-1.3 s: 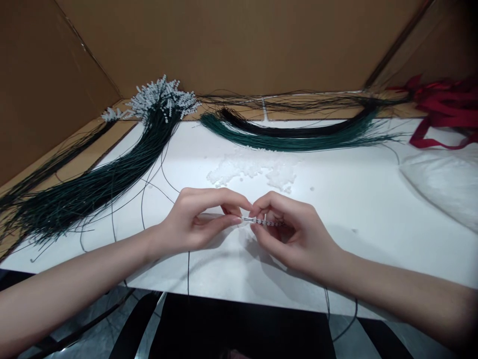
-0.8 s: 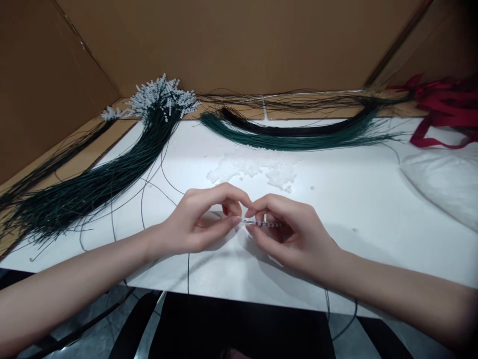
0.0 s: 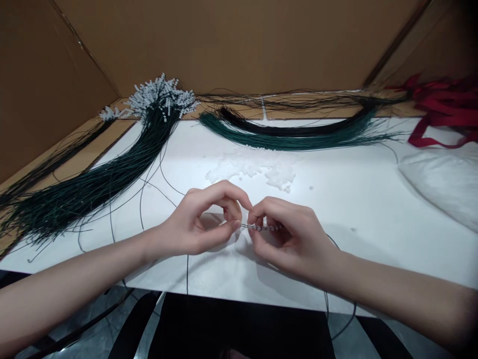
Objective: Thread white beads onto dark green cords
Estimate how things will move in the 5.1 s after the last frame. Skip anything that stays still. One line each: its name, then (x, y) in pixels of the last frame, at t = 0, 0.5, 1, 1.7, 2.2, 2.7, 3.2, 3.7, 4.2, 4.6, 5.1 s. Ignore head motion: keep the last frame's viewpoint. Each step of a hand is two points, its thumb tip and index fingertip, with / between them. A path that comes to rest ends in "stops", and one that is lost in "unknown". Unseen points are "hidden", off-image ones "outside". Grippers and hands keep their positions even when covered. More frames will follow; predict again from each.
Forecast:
left hand: (236, 228)/(248, 210) (234, 223)/(245, 205) (235, 230)/(248, 210) (233, 226)/(245, 206) (233, 231)/(247, 212) (237, 232)/(250, 215) (178, 168)/(176, 167) (149, 189)/(147, 180) (150, 189)/(158, 184) (156, 189)/(158, 188) (187, 185)/(186, 179)
right hand: (255, 234)/(255, 233) (267, 238)/(249, 228) (253, 234)/(245, 228) (258, 232)/(254, 238) (258, 231)/(254, 237) (257, 232)/(254, 238) (257, 233)/(251, 238) (255, 230)/(250, 235) stops

